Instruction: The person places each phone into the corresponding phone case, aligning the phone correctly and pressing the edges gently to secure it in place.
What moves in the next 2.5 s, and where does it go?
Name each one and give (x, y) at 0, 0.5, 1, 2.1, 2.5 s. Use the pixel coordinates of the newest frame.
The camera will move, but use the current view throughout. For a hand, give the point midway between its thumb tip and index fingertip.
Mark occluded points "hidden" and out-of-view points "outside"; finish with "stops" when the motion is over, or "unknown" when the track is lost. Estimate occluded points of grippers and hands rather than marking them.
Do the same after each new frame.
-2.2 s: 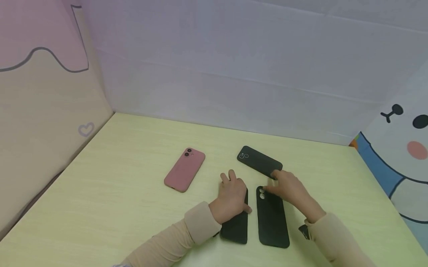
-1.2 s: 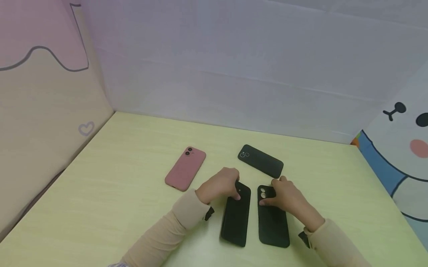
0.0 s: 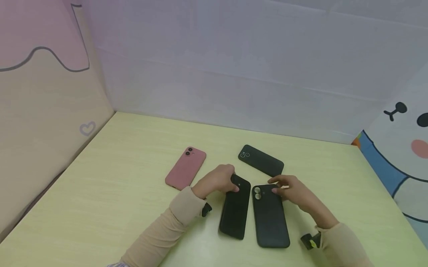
black smartphone: (235, 207) (236, 204) (236, 190) (232, 173) (230, 172)
black phone case: (270, 216) (271, 212) (272, 200) (258, 180) (253, 177)
left hand: (235, 185) (236, 180) (234, 165) (230, 152) (229, 151)
right hand: (269, 187) (272, 183) (278, 172) (266, 153) (262, 150)

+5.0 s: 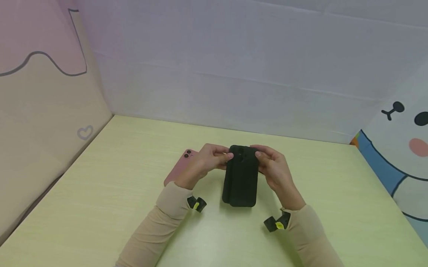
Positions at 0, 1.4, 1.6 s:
black smartphone: (229, 177) (241, 176) (241, 176)

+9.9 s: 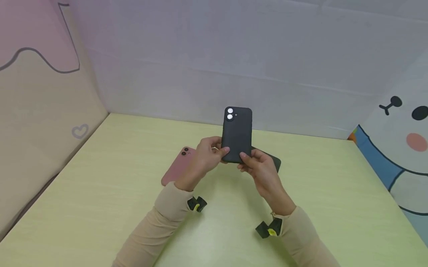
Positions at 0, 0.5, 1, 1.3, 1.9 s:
black smartphone: (237, 135) (239, 138) (241, 145) (242, 147) (243, 143)
black phone case: (237, 135) (239, 138) (241, 145) (242, 147) (243, 143)
left hand: (228, 145) (229, 145) (227, 147) (227, 146) (221, 139)
right hand: (241, 156) (240, 151) (249, 148) (251, 151) (249, 146)

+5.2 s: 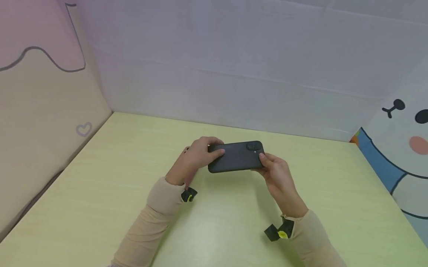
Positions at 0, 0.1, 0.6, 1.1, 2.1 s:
black smartphone: (236, 156) (237, 157) (239, 159) (239, 167) (238, 181)
black phone case: (236, 156) (237, 157) (239, 159) (239, 167) (238, 181)
left hand: (223, 147) (226, 150) (228, 162) (225, 171) (225, 186)
right hand: (257, 153) (258, 154) (257, 156) (252, 163) (249, 179)

